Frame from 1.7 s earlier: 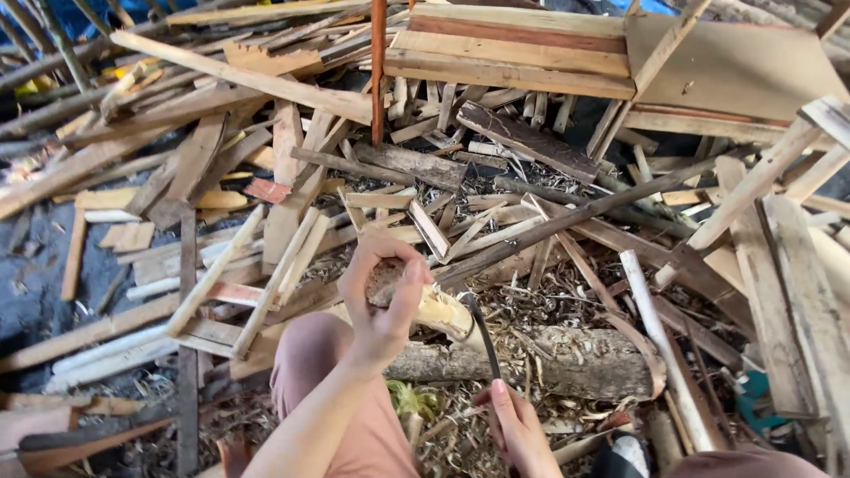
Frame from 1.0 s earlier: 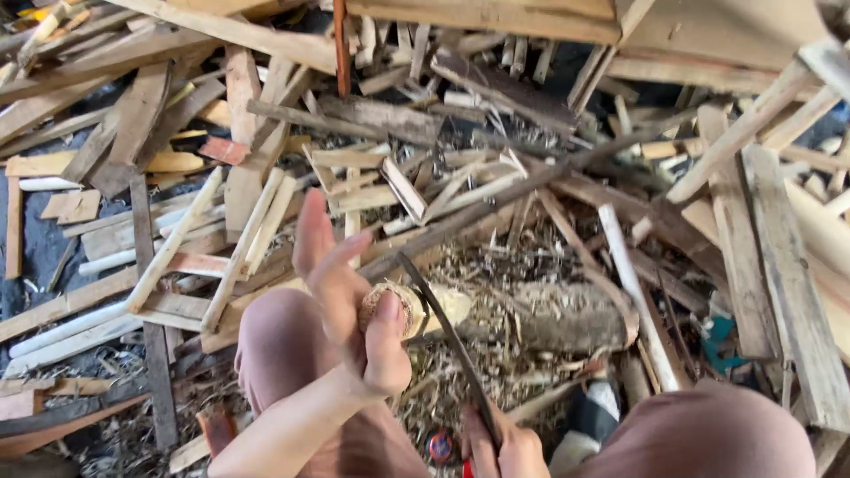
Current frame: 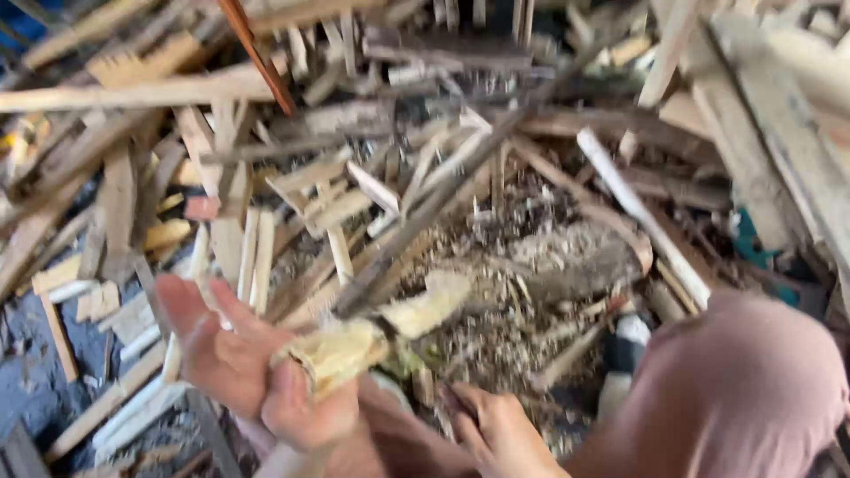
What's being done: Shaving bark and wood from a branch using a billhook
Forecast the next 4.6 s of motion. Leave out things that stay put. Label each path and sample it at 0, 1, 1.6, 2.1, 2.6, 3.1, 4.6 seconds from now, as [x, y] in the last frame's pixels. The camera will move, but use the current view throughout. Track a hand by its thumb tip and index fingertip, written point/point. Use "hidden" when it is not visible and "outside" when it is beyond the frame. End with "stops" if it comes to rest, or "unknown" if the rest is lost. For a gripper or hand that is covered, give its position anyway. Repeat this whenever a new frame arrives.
pale peeled branch: [376, 335] [391, 346] [410, 346] [418, 354] [421, 352] [420, 353] [413, 346]
dark curved billhook: [436, 385] [470, 338] [466, 318] [453, 352] [460, 351] [457, 354] [464, 365]
left hand: [278, 360]/[202, 291] [308, 404]/[319, 407] [330, 427]/[322, 421] [349, 474]/[349, 456] [375, 474]/[371, 467] [393, 467]/[373, 466] [373, 451]/[380, 440]
right hand: [456, 416]/[448, 415] [491, 356]/[459, 321] [488, 352]/[468, 326] [478, 374]/[451, 336] [481, 365]/[451, 347] [476, 373]/[446, 341] [501, 416]/[468, 353]

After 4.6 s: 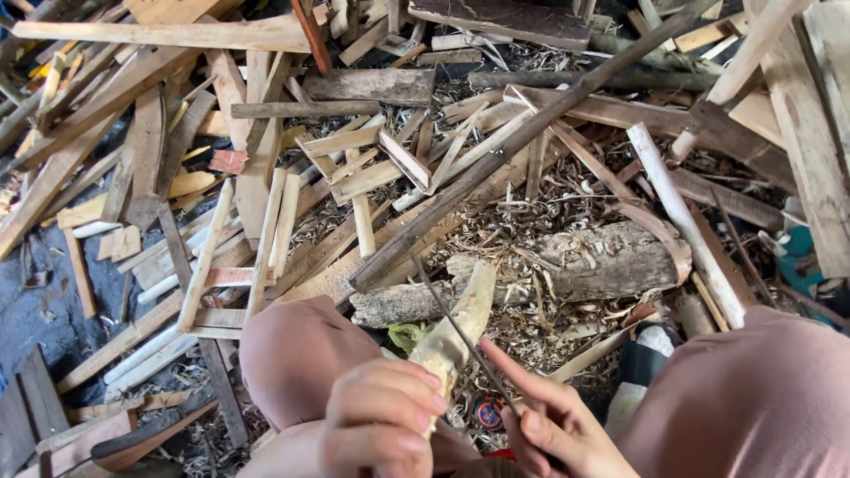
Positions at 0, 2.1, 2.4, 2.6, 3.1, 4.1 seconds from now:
pale peeled branch: [448, 345] hidden [463, 381] [469, 379] [469, 382] [469, 387]
dark curved billhook: [483, 364] [538, 374] [487, 368] [485, 368] [486, 364] [488, 387]
right hand: [521, 421]/[485, 351] [578, 443]/[523, 366] [520, 426]/[482, 361] [519, 424]/[480, 360] [505, 423]/[497, 355] [544, 447]/[482, 388]

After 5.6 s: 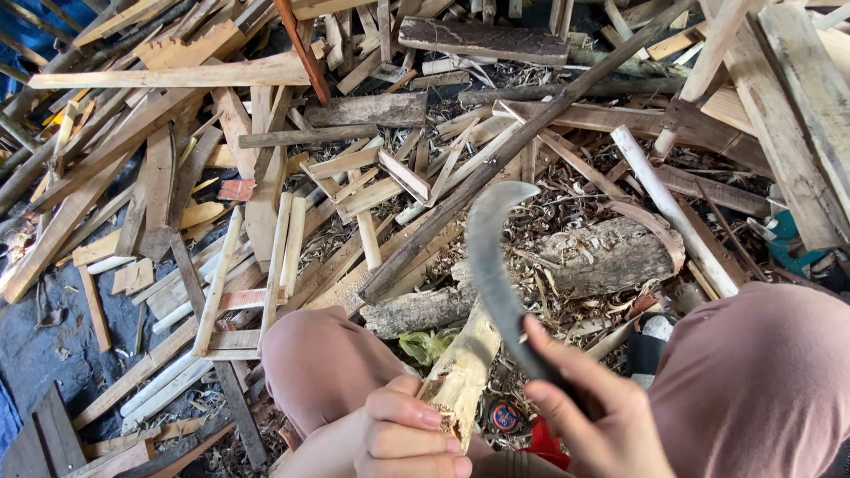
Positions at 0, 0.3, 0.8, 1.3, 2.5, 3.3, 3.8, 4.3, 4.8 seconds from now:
pale peeled branch: [466, 364] [460, 365] [467, 360] [455, 367] [458, 352] [470, 343] [415, 237] [429, 147] [390, 145]
dark curved billhook: [521, 343] [485, 393] [468, 384] [500, 347] [517, 326] [471, 372] [583, 299] [607, 255] [602, 262]
left hand: [448, 462]/[452, 470] [382, 444]/[411, 454] [391, 442]/[404, 460] [400, 425]/[388, 456] [385, 408]/[373, 439] [403, 416]/[381, 446] [338, 218]/[374, 193] [422, 74]/[395, 46] [445, 176]/[403, 157]
right hand: [530, 407]/[532, 331] [542, 451]/[482, 353] [527, 455]/[480, 391] [513, 409]/[510, 330] [531, 383]/[520, 312] [522, 428]/[479, 380] [594, 321]/[567, 238] [615, 307]/[600, 245] unknown

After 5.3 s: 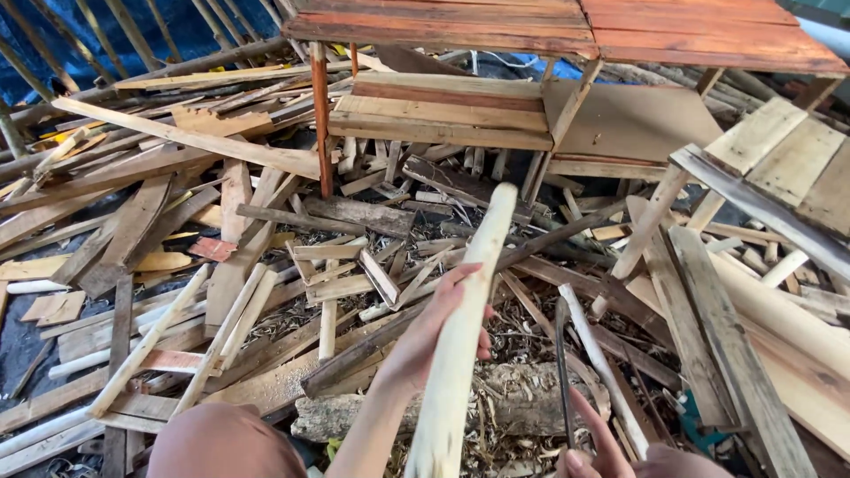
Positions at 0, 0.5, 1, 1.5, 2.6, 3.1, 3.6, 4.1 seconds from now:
pale peeled branch: [464, 325] [429, 296] [439, 301] [441, 322] [441, 329] [415, 354] [436, 337] [430, 340]
dark curved billhook: [567, 405] [559, 398] [542, 403] [534, 412] [433, 436] [432, 445] [443, 419] [411, 451]
left hand: [468, 285]/[479, 263] [416, 303]/[446, 317] [439, 322]/[436, 302] [465, 282]/[445, 270] [395, 331]/[383, 333] [341, 348]/[338, 346] [366, 333]/[361, 338] [371, 335]/[364, 339]
right hand: [571, 459]/[568, 394] [562, 448]/[561, 384] [547, 458]/[546, 393] [506, 451]/[528, 402] [425, 443]/outside [419, 445]/[423, 476] [431, 428]/[430, 465] [420, 457]/outside

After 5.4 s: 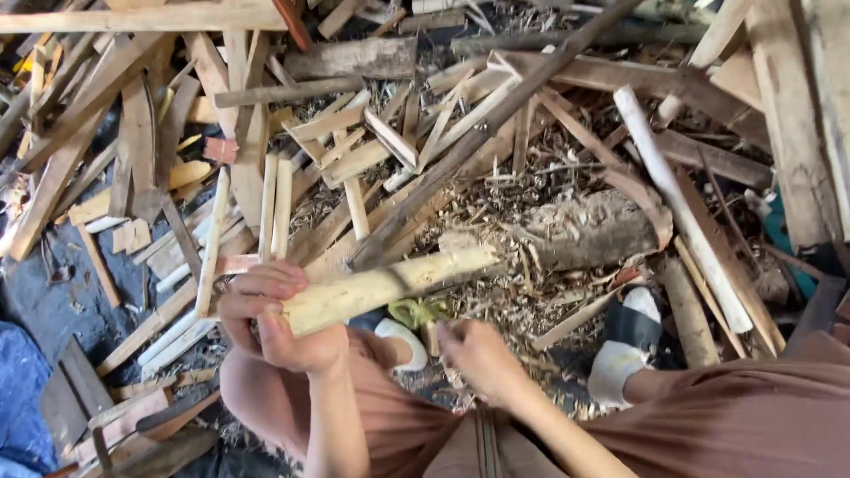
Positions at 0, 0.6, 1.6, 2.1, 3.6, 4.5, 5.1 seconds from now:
pale peeled branch: [379, 288] [387, 306] [361, 301] [344, 299] [333, 291] [324, 282] [368, 205]
dark curved billhook: [436, 323] [484, 304] [473, 313] [489, 293] [444, 346] [498, 303] [490, 290]
left hand: [264, 315]/[272, 309] [291, 358]/[305, 346] [281, 379]/[331, 337] [267, 392]/[318, 345] [255, 364]/[230, 302] [215, 315]/[225, 277] [312, 132]/[327, 111]
right hand: [452, 329]/[456, 359] [478, 310]/[480, 335] [470, 313]/[470, 332] [475, 300]/[475, 327] [468, 345]/[459, 400] [481, 310]/[505, 309] [489, 300]/[481, 309]

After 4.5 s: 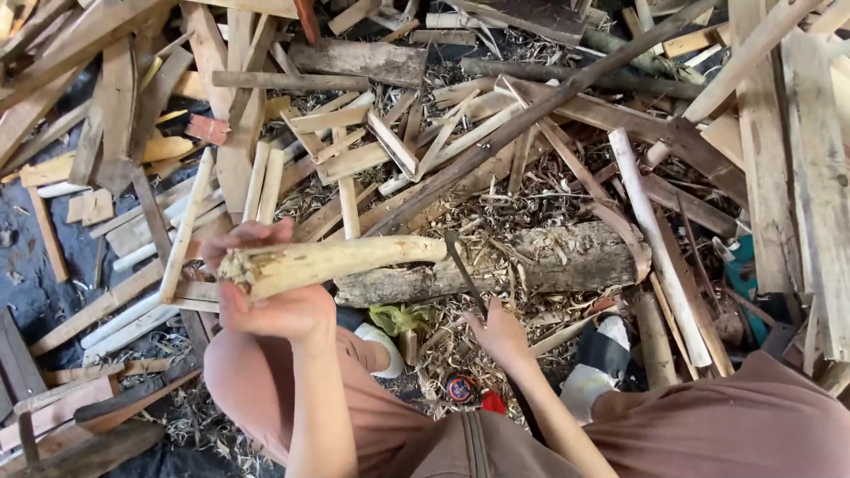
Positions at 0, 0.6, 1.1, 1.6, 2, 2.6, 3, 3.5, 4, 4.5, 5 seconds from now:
pale peeled branch: [332, 259] [387, 186] [329, 192] [314, 246] [390, 260] [424, 222] [517, 223] [545, 223] [415, 238] [294, 225] [330, 244]
dark curved billhook: [481, 305] [477, 291] [482, 287] [493, 280] [494, 284] [489, 293] [487, 277] [491, 294] [492, 279] [490, 291] [489, 290]
left hand: [218, 278]/[230, 242] [346, 104]/[361, 86] [227, 145]/[273, 120] [176, 238]/[250, 241] [255, 208]/[310, 237] [322, 213]/[386, 158] [442, 222]/[450, 213] [486, 266]/[490, 259] [401, 209]/[423, 200] [374, 212]/[324, 228] [343, 228]/[328, 218]
right hand: [465, 310]/[486, 312] [475, 300]/[465, 309] [480, 297]/[481, 305] [490, 292]/[507, 284] [450, 333]/[459, 315] [437, 331]/[439, 318] [505, 272]/[490, 273] [538, 256]/[510, 253] [487, 269]/[455, 293] [479, 300]/[499, 279] [479, 301]/[486, 290]

